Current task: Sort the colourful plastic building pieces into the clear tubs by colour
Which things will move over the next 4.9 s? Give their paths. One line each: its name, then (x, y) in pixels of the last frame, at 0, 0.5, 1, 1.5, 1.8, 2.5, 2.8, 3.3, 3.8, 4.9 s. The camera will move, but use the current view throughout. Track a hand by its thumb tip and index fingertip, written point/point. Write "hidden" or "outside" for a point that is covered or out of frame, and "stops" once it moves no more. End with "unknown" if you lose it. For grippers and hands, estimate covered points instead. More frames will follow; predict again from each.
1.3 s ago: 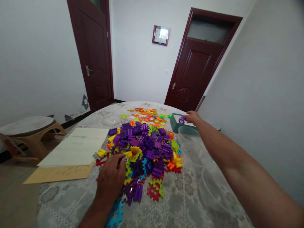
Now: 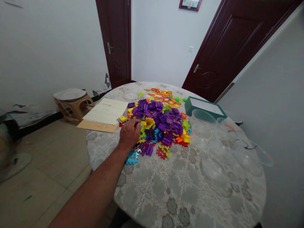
lime green gear pieces: (164, 150) (164, 150) (164, 150) (166, 154) (168, 150) (175, 143) (175, 143) (173, 142) (172, 145) (180, 140)
blue gear pieces: (132, 158) (132, 158) (132, 158) (151, 163) (158, 152) (152, 149) stops
left hand: (139, 124)/(141, 124) (132, 128)/(133, 126) (138, 165)/(140, 149) (153, 166)/(158, 158) (160, 156)/(167, 148) (158, 139)/(161, 137) (157, 145)/(164, 139) (148, 139)/(152, 130) (133, 143)/(136, 140) (167, 133)/(164, 134)

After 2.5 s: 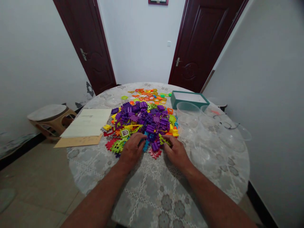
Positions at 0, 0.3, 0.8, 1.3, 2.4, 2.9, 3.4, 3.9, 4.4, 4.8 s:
lime green gear pieces: (163, 140) (163, 141) (160, 140) (158, 143) (162, 137) (158, 141) (156, 144) (165, 140) (217, 106) (207, 121)
left hand: (144, 141)/(147, 138) (145, 146)/(151, 139) (134, 143)/(136, 134) (120, 151)/(123, 147) (151, 133)/(150, 134) (146, 139)/(151, 136) (148, 142)/(153, 138) (147, 138)/(153, 135) (133, 128)/(136, 127) (127, 125)/(131, 125)
right hand: (165, 144)/(161, 137) (163, 144)/(160, 139) (164, 144)/(161, 139) (162, 146)/(159, 142) (163, 140)/(163, 135) (158, 145)/(159, 140) (156, 149)/(156, 140) (165, 145)/(166, 144) (215, 110)/(216, 109) (219, 113)/(217, 111)

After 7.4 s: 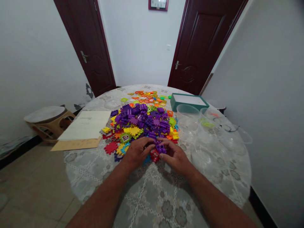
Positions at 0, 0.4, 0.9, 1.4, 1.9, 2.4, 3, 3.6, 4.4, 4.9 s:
bunch of purple ridged blocks: (161, 149) (173, 138) (169, 140) (166, 142) (162, 143) (162, 144) (187, 93) hidden hidden hidden
left hand: (154, 145)/(156, 143) (159, 151)/(162, 148) (156, 148)/(157, 141) (155, 141)/(154, 141) (157, 142)/(157, 147) (154, 142)/(155, 148) (152, 145)/(153, 147) (152, 146)/(151, 149) (158, 152)/(160, 143) (158, 144)/(158, 144)
right hand: (159, 156)/(159, 148) (172, 141)/(173, 135) (168, 143)/(169, 137) (166, 145)/(166, 139) (164, 146)/(166, 139) (162, 149)/(164, 142) (185, 96)/(185, 92) (181, 99)/(178, 95) (169, 154)/(169, 147) (168, 150)/(164, 147)

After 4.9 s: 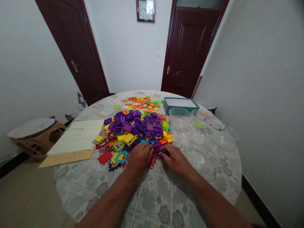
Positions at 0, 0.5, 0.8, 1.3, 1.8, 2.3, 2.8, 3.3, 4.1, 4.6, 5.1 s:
bunch of purple gear pieces: (158, 149) (156, 149) (158, 150) (161, 147) (157, 151) (157, 153) (174, 100) (172, 101) hidden hidden hidden
blue gear pieces: hidden hidden hidden hidden hidden (142, 163) (142, 163) (142, 163) (141, 162) (150, 153) (148, 151)
left hand: (152, 150)/(153, 149) (150, 147)/(153, 146) (153, 157)/(154, 149) (150, 156)/(151, 154) (148, 150)/(151, 149) (141, 145)/(144, 146) (139, 146)/(142, 147) (133, 142)/(135, 143) (119, 138)/(123, 138) (141, 151)/(139, 145) (140, 151)/(141, 149)
right hand: (163, 154)/(159, 151) (159, 152)/(159, 139) (162, 149)/(161, 148) (163, 147)/(163, 147) (159, 152)/(159, 149) (162, 156)/(158, 151) (175, 101)/(174, 99) (173, 104)/(172, 102) (145, 168)/(142, 160) (153, 159)/(151, 145) (153, 158)/(151, 147)

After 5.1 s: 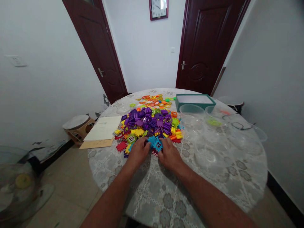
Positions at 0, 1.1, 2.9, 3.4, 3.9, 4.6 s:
blue gear pieces: (157, 144) (154, 150) (207, 126) (246, 127) (234, 139) (234, 139)
left hand: (149, 143)/(150, 142) (136, 156)/(136, 148) unknown
right hand: (161, 151)/(159, 140) (155, 150)/(157, 150) (208, 129)/(207, 125) (249, 128)/(249, 124) (252, 126)/(248, 122) (158, 155)/(154, 152)

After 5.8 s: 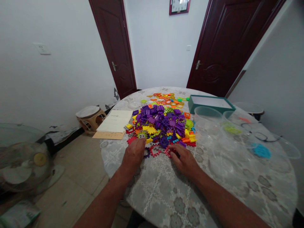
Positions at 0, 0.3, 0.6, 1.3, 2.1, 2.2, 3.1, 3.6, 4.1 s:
yellow gear piece: (162, 151) (167, 153) (168, 153) (168, 154) (168, 154) (168, 154) (194, 129) (198, 123) (198, 123)
green window piece: (142, 135) (142, 135) (142, 137) (142, 135) (148, 138) (148, 138) (143, 140) stops
left hand: (144, 145)/(148, 143) (164, 152)/(166, 153) (144, 140)/(145, 132) (140, 139)/(140, 134) (147, 138)/(149, 136) (147, 137)/(148, 135) (143, 138)/(143, 136) (144, 137)/(143, 136) (144, 137)/(143, 140)
right hand: (172, 153)/(168, 149) (171, 153)/(168, 150) (172, 153)/(170, 155) (172, 153)/(170, 155) (173, 154)/(170, 155) (173, 153)/(171, 155) (200, 129)/(195, 123) (213, 116)/(210, 115) (168, 142)/(166, 136)

